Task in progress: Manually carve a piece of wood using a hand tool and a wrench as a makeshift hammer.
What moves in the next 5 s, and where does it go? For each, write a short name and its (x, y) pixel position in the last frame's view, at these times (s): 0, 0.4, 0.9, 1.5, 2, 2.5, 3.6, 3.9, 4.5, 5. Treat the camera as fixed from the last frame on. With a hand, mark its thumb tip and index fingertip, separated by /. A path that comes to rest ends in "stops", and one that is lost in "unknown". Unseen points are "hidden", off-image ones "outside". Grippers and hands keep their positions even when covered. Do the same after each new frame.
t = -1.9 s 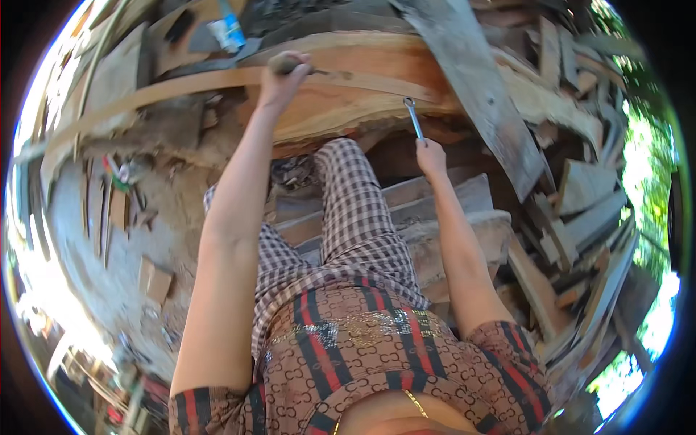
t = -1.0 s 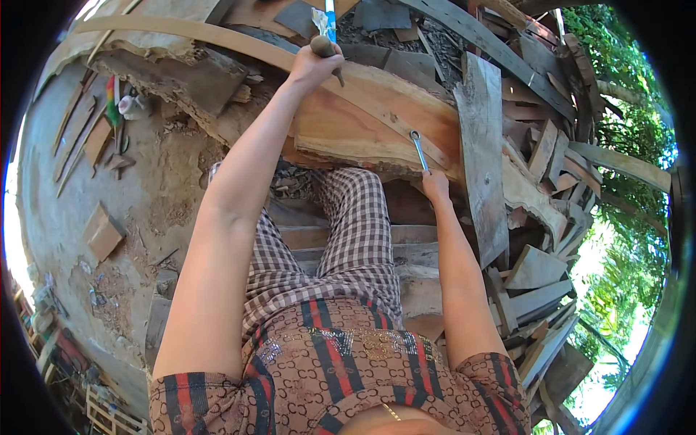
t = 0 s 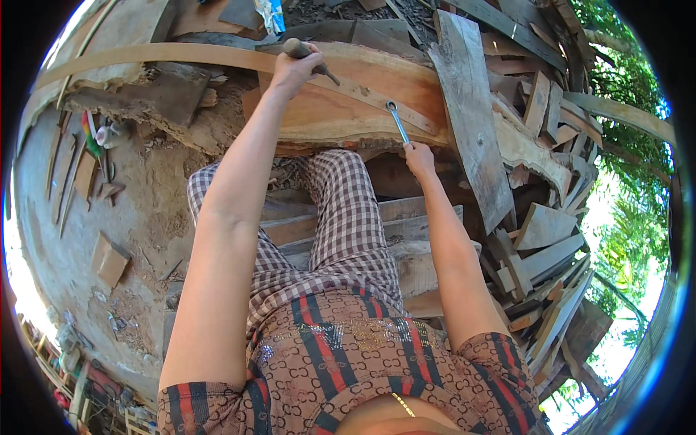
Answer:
wooden-handled chisel: (311, 60) (324, 58) (341, 50) (266, 70) (216, 88) (218, 54) (277, 91) (237, 92) (298, 67) (273, 71)
steel ring wrench: (402, 130) (403, 4) (394, 34) (385, 125) (329, 158) (333, 152) (436, 151) (399, 151) (384, 142) (374, 138)
long thin wooden strip: (228, 55) (228, 55) (228, 55) (228, 55) (228, 55) (228, 55) (250, 51) (219, 50) (221, 47) (204, 45)
left hand: (321, 55)/(318, 53) (338, 57)/(335, 55) (353, 58)/(351, 56) (281, 63)/(275, 61) (221, 67)/(217, 71) (223, 33)/(219, 37) (271, 63)/(267, 65) (232, 65)/(229, 63) (307, 42)/(302, 44) (272, 54)/(268, 54)
right hand: (405, 144)/(406, 150) (398, 28)/outside (398, 82)/(398, 62) (395, 151)/(391, 151) (344, 177)/(351, 171) (344, 174)/(350, 167) (435, 164)/(439, 170) (401, 167)/(407, 170) (389, 158)/(396, 160) (381, 158)/(387, 160)

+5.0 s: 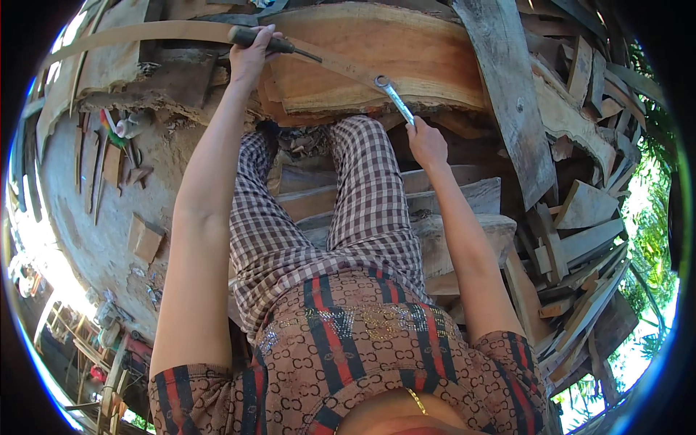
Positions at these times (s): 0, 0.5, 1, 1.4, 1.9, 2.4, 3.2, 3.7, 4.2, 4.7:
wooden-handled chisel: (277, 45) (279, 35) (301, 28) (300, 27) (312, 24) (305, 30) (288, 50) (327, 53) (338, 49) (340, 51)
steel ring wrench: (400, 105) (394, 100) (405, 90) outside (289, 5) (321, 35) (397, 89) (394, 92) (399, 55) (358, 57)
long thin wooden strip: (202, 30) (197, 31) (221, 31) stops
left hand: (271, 29)/(270, 28) (287, 25)/(283, 26) (315, 21)/(311, 23) (315, 26)/(310, 23) (332, 25)/(326, 25) (325, 28)/(320, 26) (293, 39)/(293, 40) (334, 45)/(334, 46) (350, 44)/(349, 45) (355, 50)/(353, 48)
right hand: (409, 126)/(416, 128) (408, 113)/(410, 115) (416, 107)/(422, 106) (272, 8)/outside (316, 33)/(315, 12) (344, 58)/(345, 41) (407, 98)/(410, 100) (399, 104)/(400, 105) (410, 71)/(417, 76) (390, 81)/(385, 67)

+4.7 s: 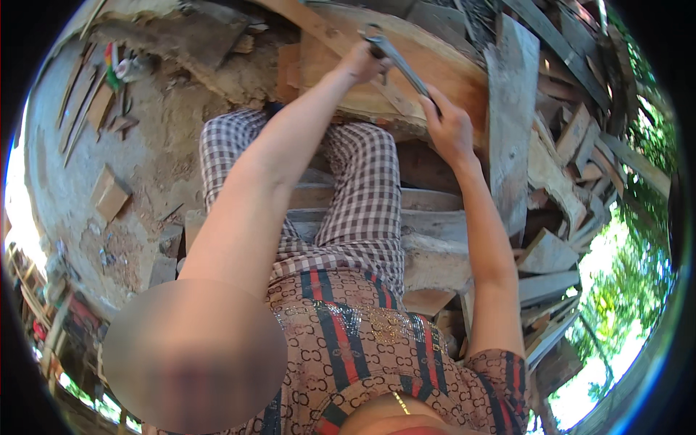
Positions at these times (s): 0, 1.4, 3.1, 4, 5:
wooden-handled chisel: (380, 57) (406, 82) (391, 76) (401, 60) (336, 63)
steel ring wrench: (406, 70) (418, 114) (413, 116) (423, 68) (417, 123)
left hand: (394, 61)/(392, 58) (415, 94)/(410, 85) (410, 80)/(405, 77) (412, 73)/(409, 69) (344, 58)/(344, 56)
right hand: (427, 101)/(426, 87) (427, 124)/(432, 124) (429, 136)/(435, 140) (446, 101)/(452, 86) (421, 139)/(425, 144)

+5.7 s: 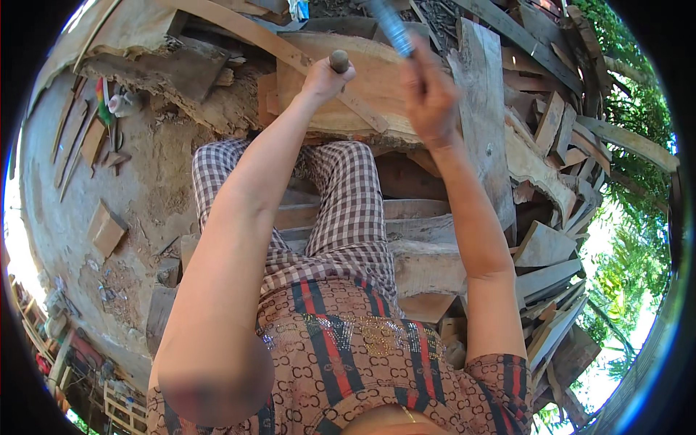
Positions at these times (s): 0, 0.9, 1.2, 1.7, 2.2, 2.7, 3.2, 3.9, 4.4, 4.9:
wooden-handled chisel: (339, 65) (337, 72) (334, 72) (325, 78) (350, 111) (334, 92) (349, 82) (355, 84) (362, 83) (359, 90)
steel ring wrench: (395, 30) (356, 83) (395, 89) (379, 129) (382, 128) (381, 134) (385, 135) (410, 66) (457, 77) (407, 127)
left hand: (355, 72)/(352, 72) (355, 76)/(354, 77) (353, 81)/(351, 79) (342, 81)/(341, 79) (362, 115)/(360, 111) (349, 91)/(347, 89) (362, 85)/(361, 84) (367, 91)/(365, 89) (377, 97)/(374, 96) (372, 99)/(370, 97)
right hand: (405, 67)/(410, 45) (389, 109)/(393, 90) (405, 125)/(408, 119) (388, 141)/(390, 145) (386, 138)/(387, 141) (390, 148)/(389, 152) (392, 148)/(398, 152) (412, 105)/(411, 84) (443, 111)/(451, 90) (415, 149)/(417, 149)

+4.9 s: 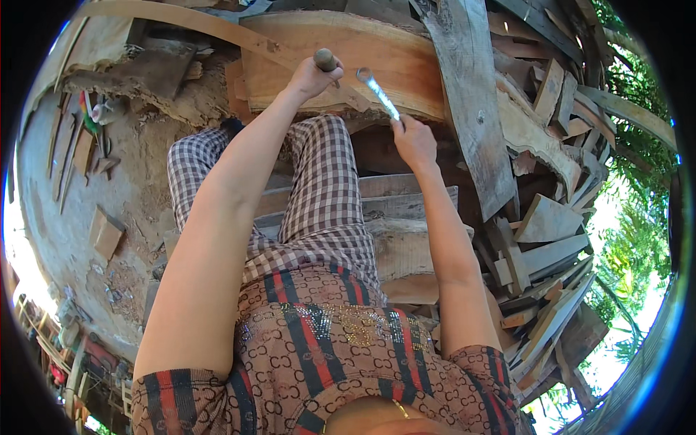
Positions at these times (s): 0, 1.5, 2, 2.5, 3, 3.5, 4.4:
wooden-handled chisel: (327, 64) (329, 55) (334, 55) (337, 53) (342, 52) (334, 60) (342, 62)
steel ring wrench: (383, 98) (387, 100) (396, 51) (350, 36) (378, 51) (394, 112) hidden
left hand: (342, 72)/(340, 70) (340, 53)/(339, 51) (351, 58)/(347, 56) (355, 62)/(351, 60) (357, 58)/(354, 58) (346, 59)/(346, 58) (355, 66)/(353, 64)
right hand: (393, 120)/(397, 121) (400, 113)/(398, 112) (407, 75)/(409, 77) (371, 61)/(374, 49) (395, 76)/(394, 67) (405, 123)/(408, 128) (426, 41)/(428, 40)

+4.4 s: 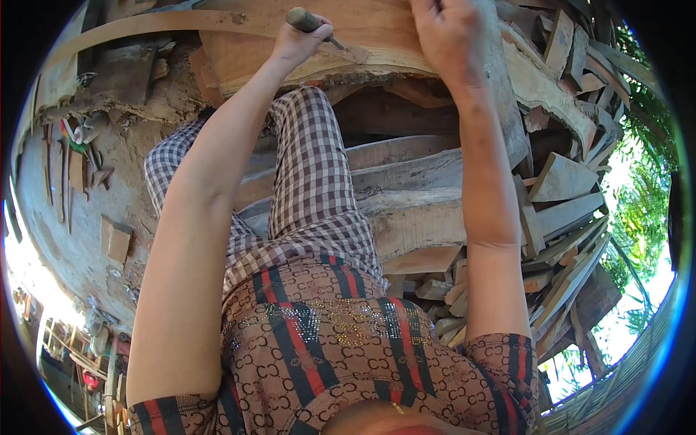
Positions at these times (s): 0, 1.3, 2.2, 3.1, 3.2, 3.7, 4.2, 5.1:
wooden-handled chisel: (315, 27) (324, 35) (127, 241) (146, 247) (149, 246) (148, 227) (131, 225) (134, 228)
steel ring wrench: hidden (386, 30) (384, 117) (388, 121) (389, 122) (391, 125) (400, 84) (346, 73)
left hand: (330, 29)/(329, 27) (333, 31)/(332, 30) (125, 230)/(121, 227) (138, 244)/(136, 241) (141, 246)/(139, 243) (136, 233)/(140, 224) (114, 234)/(119, 224) (119, 234)/(124, 224)
right hand: outside (396, 45)/(398, 46) (393, 131)/(400, 131) (400, 130)/(406, 130) (399, 130)/(405, 129) (400, 140)/(405, 138) (409, 104)/(408, 104) (359, 82)/(363, 81)

